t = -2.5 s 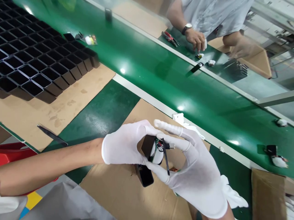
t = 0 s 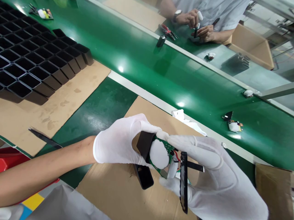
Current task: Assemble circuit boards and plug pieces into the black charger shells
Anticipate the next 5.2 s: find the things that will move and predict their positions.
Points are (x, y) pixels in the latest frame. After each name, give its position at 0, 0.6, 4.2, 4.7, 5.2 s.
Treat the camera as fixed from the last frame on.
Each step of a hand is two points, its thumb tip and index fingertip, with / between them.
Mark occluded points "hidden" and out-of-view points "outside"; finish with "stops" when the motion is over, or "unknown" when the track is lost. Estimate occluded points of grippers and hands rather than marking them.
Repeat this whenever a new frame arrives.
left hand: (159, 166)/(166, 143) (161, 164)/(156, 156) (158, 163)/(164, 138) (160, 165)/(165, 151) (158, 166)/(168, 142)

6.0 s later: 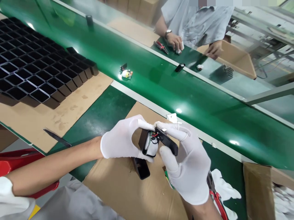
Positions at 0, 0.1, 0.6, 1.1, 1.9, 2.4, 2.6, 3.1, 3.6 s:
black charger shell: (146, 142) (147, 142) (146, 141) (146, 141) (142, 138) hidden hidden hidden outside
green circuit board with wired black plug piece: (154, 144) (154, 145) (152, 144) (152, 143) (156, 137) hidden hidden hidden outside
left hand: (153, 158)/(154, 134) (153, 159)/(154, 133) (151, 153)/(152, 133) (151, 155)/(151, 132) (160, 150)/(151, 122) unknown
right hand: (157, 140)/(157, 125) (159, 140)/(159, 126) (157, 143)/(156, 129) (153, 144)/(156, 129) (154, 162)/(180, 153) unknown

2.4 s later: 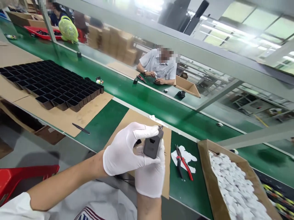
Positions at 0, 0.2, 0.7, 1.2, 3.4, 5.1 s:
black charger shell: (152, 145) (154, 157) (143, 154) (134, 147) (143, 155) (142, 151)
green circuit board with wired black plug piece: (160, 130) (159, 132) (155, 142) (146, 146) (154, 156) hidden
left hand: (157, 153)/(158, 132) (161, 169)/(163, 146) (147, 165)/(152, 146) (134, 159)/(136, 137) (148, 170)/(149, 143) (144, 166)/(145, 140)
right hand: (161, 144)/(151, 133) (156, 152)/(146, 140) (153, 155)/(147, 145) (146, 152)/(142, 138) (160, 160)/(174, 146) unknown

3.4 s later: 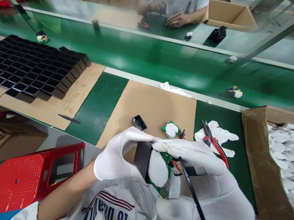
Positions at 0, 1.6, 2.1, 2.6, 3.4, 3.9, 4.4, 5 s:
black charger shell: (143, 160) (144, 149) (140, 152) (140, 153) (143, 155) (137, 156) (97, 151) (77, 147)
green circuit board with wired black plug piece: (162, 171) hidden (156, 159) (152, 158) (147, 157) (137, 159) (101, 151) hidden
left hand: (154, 183)/(153, 140) (149, 172)/(148, 132) (149, 175)/(148, 133) (150, 176)/(148, 134) (152, 175)/(149, 136) (143, 172)/(142, 137) (109, 165)/(96, 133) (81, 165)/(24, 145)

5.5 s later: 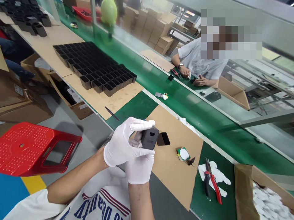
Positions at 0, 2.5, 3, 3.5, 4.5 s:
black charger shell: (150, 139) (166, 166) (153, 139) (131, 119) (125, 119)
green circuit board with wired black plug piece: hidden (173, 151) (158, 130) (131, 108) (119, 111)
black tweezers: (112, 114) (112, 114) (112, 114) (112, 114) (147, 132)
left hand: (154, 149)/(153, 124) (179, 177)/(172, 161) (158, 140)/(152, 135) (133, 119)/(134, 117) (130, 118)/(121, 119)
right hand: (147, 138)/(143, 131) (173, 167)/(162, 159) (194, 172)/(199, 166) (141, 137)/(136, 135) (144, 127)/(138, 124)

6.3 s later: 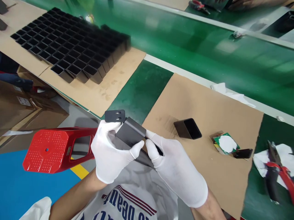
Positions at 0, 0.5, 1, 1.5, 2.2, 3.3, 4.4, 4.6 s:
black charger shell: (131, 133) (131, 134) (131, 133) (134, 133) (140, 127) (135, 127) (135, 122) (137, 121)
green circuit board with wired black plug piece: (115, 116) (115, 117) (115, 117) (120, 117) (135, 111) (123, 112) (127, 108) (132, 106)
black tweezers: (156, 147) (157, 150) (156, 148) (159, 148) (171, 140) (162, 147) (171, 148) (156, 137)
left hand: (140, 136)/(121, 124) (142, 137)/(124, 124) (137, 136)/(122, 124) (139, 137)/(125, 125) (145, 124)/(140, 127) (144, 133)/(131, 121) (142, 124)/(131, 116) (138, 117)/(137, 116)
right hand: (149, 140)/(144, 152) (150, 143)/(146, 155) (147, 141)/(151, 153) (152, 141)/(140, 143) (163, 134)/(157, 124) (154, 139)/(148, 138) (160, 139)/(153, 132) (156, 133)/(153, 126)

